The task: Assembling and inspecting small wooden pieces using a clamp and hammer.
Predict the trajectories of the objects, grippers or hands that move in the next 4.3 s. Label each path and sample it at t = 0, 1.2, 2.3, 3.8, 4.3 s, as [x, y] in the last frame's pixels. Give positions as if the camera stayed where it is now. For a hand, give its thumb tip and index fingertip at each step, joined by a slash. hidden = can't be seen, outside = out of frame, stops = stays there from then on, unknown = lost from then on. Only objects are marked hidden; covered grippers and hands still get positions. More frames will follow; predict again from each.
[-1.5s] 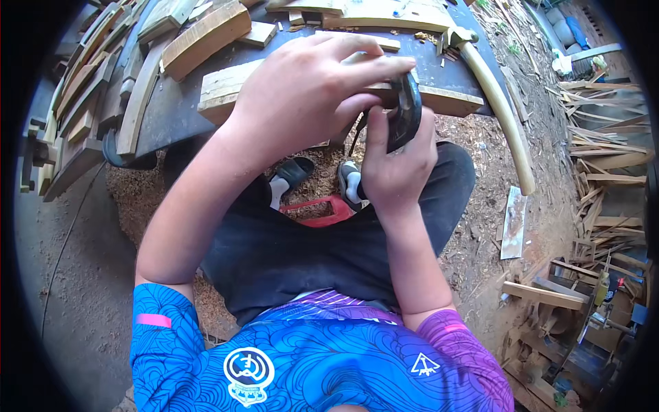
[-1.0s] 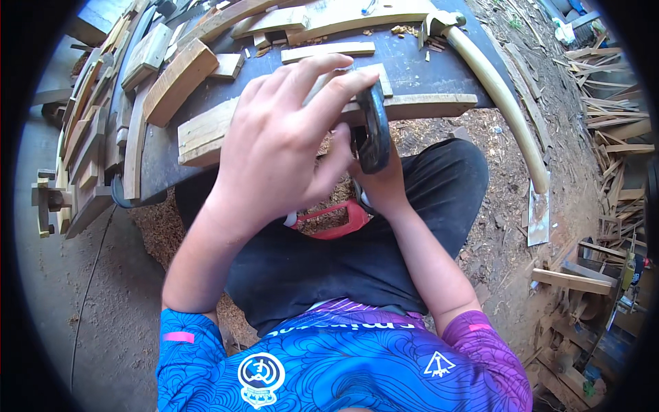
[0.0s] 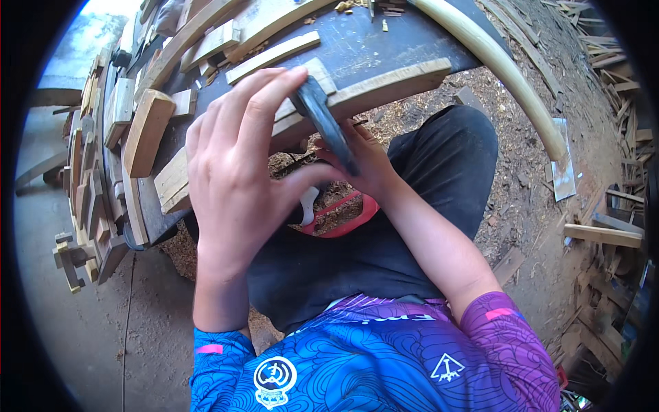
black metal C-clamp: [327, 129] [278, 163] [302, 145] [299, 155] [317, 133]
left hand: [332, 175]/[303, 73] [311, 133]/[276, 65] [290, 135]/[279, 84] [293, 131]/[266, 88] [318, 125]/[278, 67]
right hand: [346, 123]/[329, 120] [330, 139]/[326, 122] [335, 144]/[332, 106] [326, 137]/[321, 122] [337, 126]/[330, 108]

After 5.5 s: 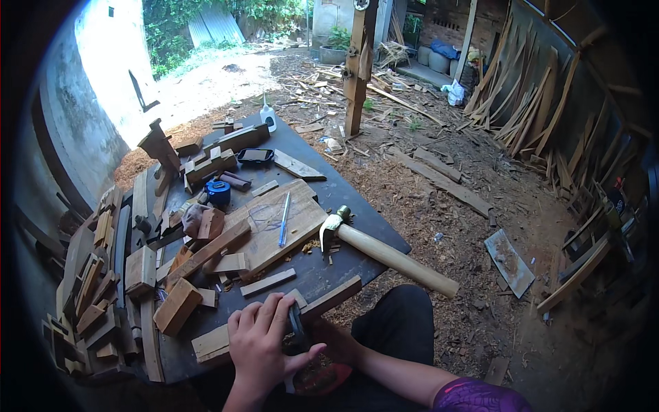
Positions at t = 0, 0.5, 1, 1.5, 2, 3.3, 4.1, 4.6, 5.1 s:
black metal C-clamp: [299, 330] [304, 331] [300, 328] [302, 328] [304, 330] [333, 313] [345, 296] [334, 309] [331, 304]
left hand: [323, 346]/[284, 300] [324, 346]/[290, 301] [328, 348]/[287, 301] [326, 347]/[286, 302] [326, 345]/[289, 300] [358, 325]/[291, 297] [319, 356]/[310, 341] [316, 338]/[314, 312] [322, 334]/[323, 305]
right hand: [306, 343]/[296, 332] [305, 329]/[299, 314] [313, 319]/[303, 311] [308, 346]/[310, 315] [302, 351]/[311, 316] [321, 321]/[304, 319] [314, 318]/[310, 325] [322, 328]/[318, 329] [324, 311]/[344, 299]

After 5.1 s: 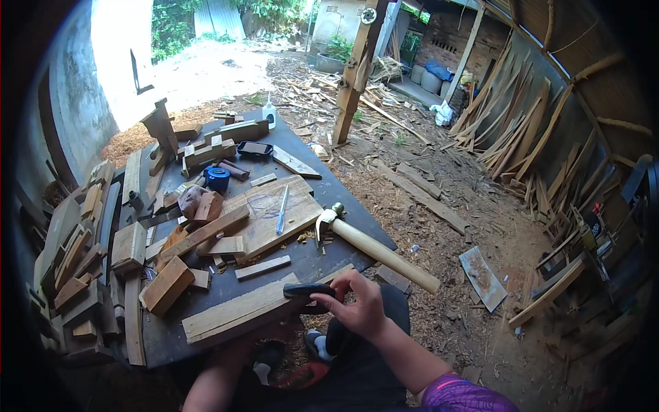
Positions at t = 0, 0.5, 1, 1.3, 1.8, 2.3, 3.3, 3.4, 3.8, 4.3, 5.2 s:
left hand: [305, 327]/[307, 299] [300, 325]/[292, 309] [298, 309]/[303, 303] [296, 299]/[303, 292] [294, 290]/[304, 280] [298, 303]/[297, 286] [289, 297]/[304, 294] [285, 294]/[299, 288] [282, 282]/[292, 273] [208, 385]/[217, 376] [213, 398]/[215, 386]
right hand: [314, 299]/[334, 288] [311, 293]/[329, 283] [301, 295]/[318, 287] [301, 295]/[318, 287] [303, 302]/[304, 279] [304, 301]/[302, 277] [314, 295]/[310, 275] [316, 294]/[313, 273] [322, 292]/[318, 273] [332, 297]/[326, 272] [333, 300]/[331, 269]

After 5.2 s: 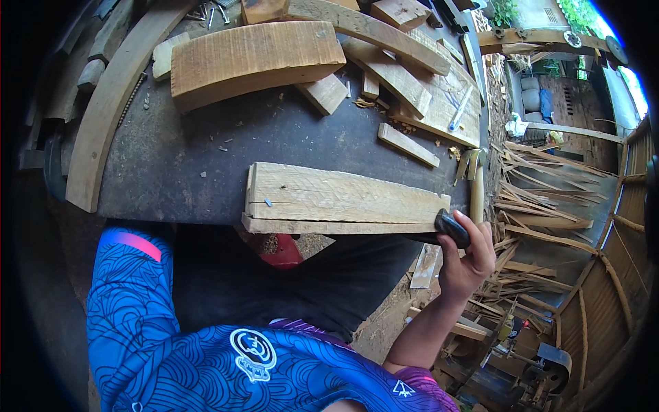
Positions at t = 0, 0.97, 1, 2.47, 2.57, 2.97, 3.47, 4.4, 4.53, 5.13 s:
small metal nail: hidden hidden hidden hidden hidden hidden hidden [360, 56] [372, 100] [379, 201]
left hand: [151, 213]/[160, 197] [339, 223]/[337, 187] [338, 229]/[335, 192] [237, 200]/[228, 171] [191, 158]/[185, 132] [189, 19]/[204, 12] [181, 30]/[178, 31] [357, 64]/[338, 59] [373, 124]/[365, 85] [378, 205]/[375, 171]
right hand: [428, 236]/[456, 211] [411, 228]/[437, 201] [398, 230]/[423, 203] [331, 210]/[346, 180] [333, 210]/[347, 180] [325, 213]/[337, 182] [314, 220]/[317, 182] [330, 218]/[337, 180] [327, 224]/[333, 186] [472, 200]/[479, 187]

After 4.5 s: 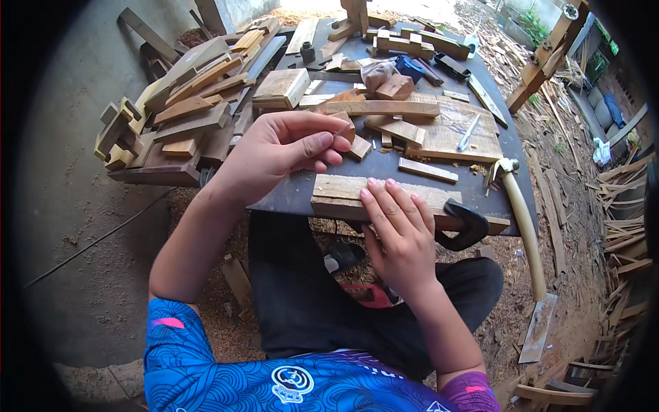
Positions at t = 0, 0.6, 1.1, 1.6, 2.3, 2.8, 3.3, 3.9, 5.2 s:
claw hammer with wooden handle: [523, 216] [522, 213] [524, 215] [524, 213] [547, 225] [471, 234] [460, 234] [478, 224] [474, 224]
small metal nail: [341, 131] [375, 183] [385, 186] [386, 185] [396, 184] [414, 191] stops
left hand: [333, 134]/[346, 129] [366, 178]/[373, 170] [377, 182]/[371, 185] [383, 175]/[389, 156] [390, 189]/[402, 154] [406, 192]/[416, 143] [405, 194]/[414, 135] [406, 195]/[405, 141] [407, 193]/[401, 131]
right hand: [374, 227]/[367, 193] [514, 209]/[522, 197] [518, 213]/[528, 197] [517, 214]/[529, 198] [548, 222]/[554, 207] [464, 249]/[484, 187] [450, 258]/[466, 190] [464, 248]/[479, 183] [464, 246]/[477, 184]

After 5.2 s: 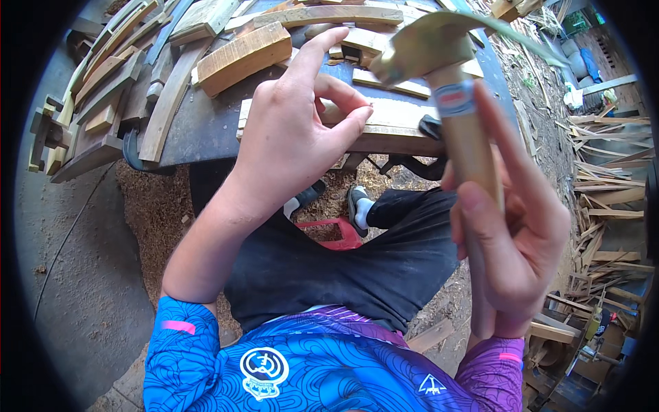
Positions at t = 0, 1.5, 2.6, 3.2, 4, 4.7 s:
claw hammer with wooden handle: [470, 149] [441, 163] [461, 160] [499, 143] [447, 163] [534, 150]
left hand: [364, 110]/[350, 32] [360, 112]/[353, 67] [367, 115]/[364, 104] [364, 115]/[365, 104] [368, 117]/[362, 103] [366, 114]/[368, 102]
right hand: [459, 181]/[468, 95] [436, 179]/[434, 93] [453, 185]/[470, 108] [493, 171]/[509, 93] [439, 187]/[447, 104] [521, 178]/[546, 96]

